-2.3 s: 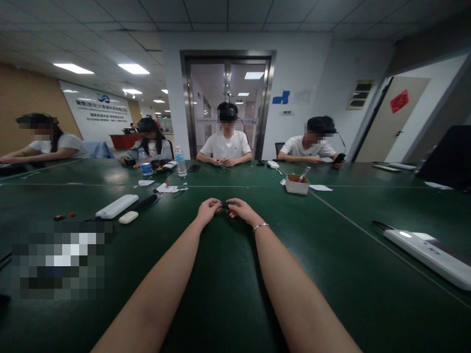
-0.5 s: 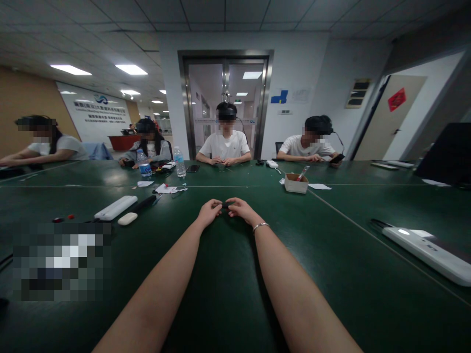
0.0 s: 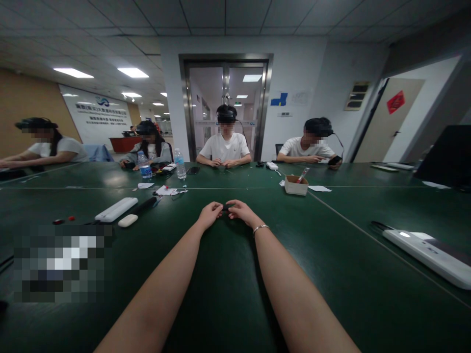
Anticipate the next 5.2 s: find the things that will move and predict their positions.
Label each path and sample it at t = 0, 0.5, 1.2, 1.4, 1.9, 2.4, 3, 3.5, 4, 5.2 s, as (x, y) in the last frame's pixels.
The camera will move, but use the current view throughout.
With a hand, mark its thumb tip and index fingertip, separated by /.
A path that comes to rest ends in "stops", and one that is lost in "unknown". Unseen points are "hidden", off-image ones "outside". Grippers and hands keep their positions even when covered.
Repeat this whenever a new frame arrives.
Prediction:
left hand: (236, 209)/(236, 209) (236, 211)/(236, 209) (209, 200)/(196, 195) (224, 203)/(221, 196) (217, 203)/(207, 193) (213, 204)/(192, 199) (219, 203)/(218, 197) (234, 211)/(234, 209) stops

